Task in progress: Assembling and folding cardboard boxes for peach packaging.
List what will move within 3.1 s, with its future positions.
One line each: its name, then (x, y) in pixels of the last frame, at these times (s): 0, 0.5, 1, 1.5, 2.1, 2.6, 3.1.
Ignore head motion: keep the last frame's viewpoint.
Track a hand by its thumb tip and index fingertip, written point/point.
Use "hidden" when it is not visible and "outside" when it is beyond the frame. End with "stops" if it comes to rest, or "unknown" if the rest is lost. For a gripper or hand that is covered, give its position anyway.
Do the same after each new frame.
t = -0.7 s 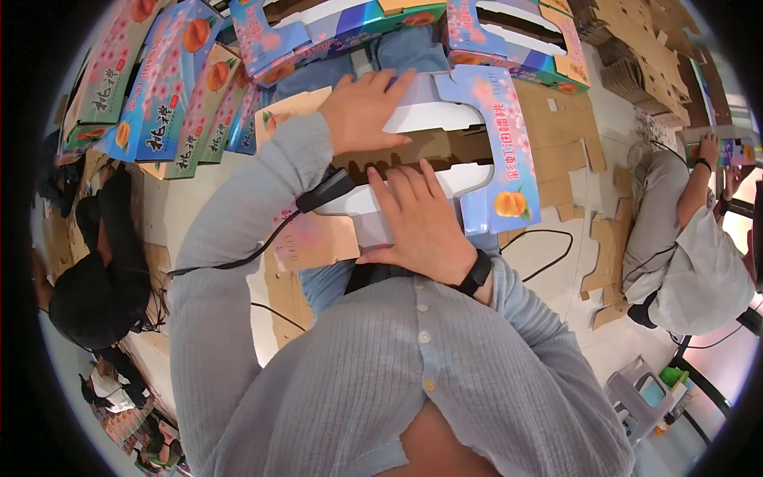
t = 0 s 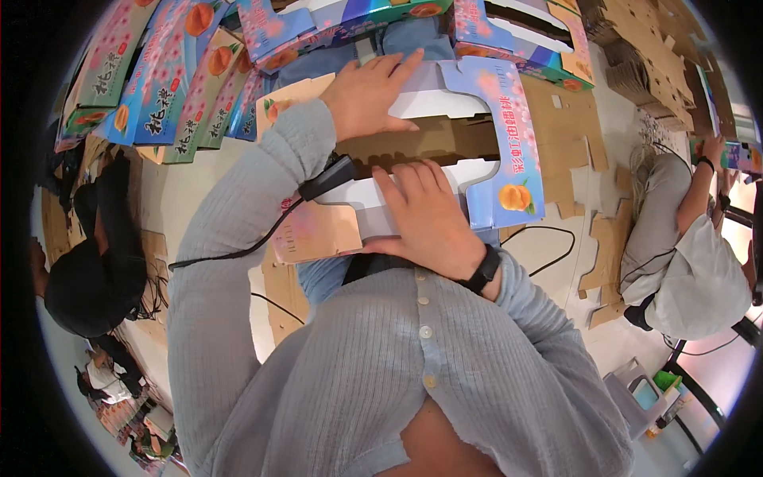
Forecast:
left hand: (405, 119)/(419, 54) (360, 223)/(375, 160) (360, 221)/(373, 165) unknown
right hand: (372, 247)/(381, 171) (483, 223)/(472, 147) (474, 218)/(465, 151) (473, 215)/(471, 148) (502, 156)/(511, 98) (475, 116)/(480, 75) (529, 192)/(508, 180)

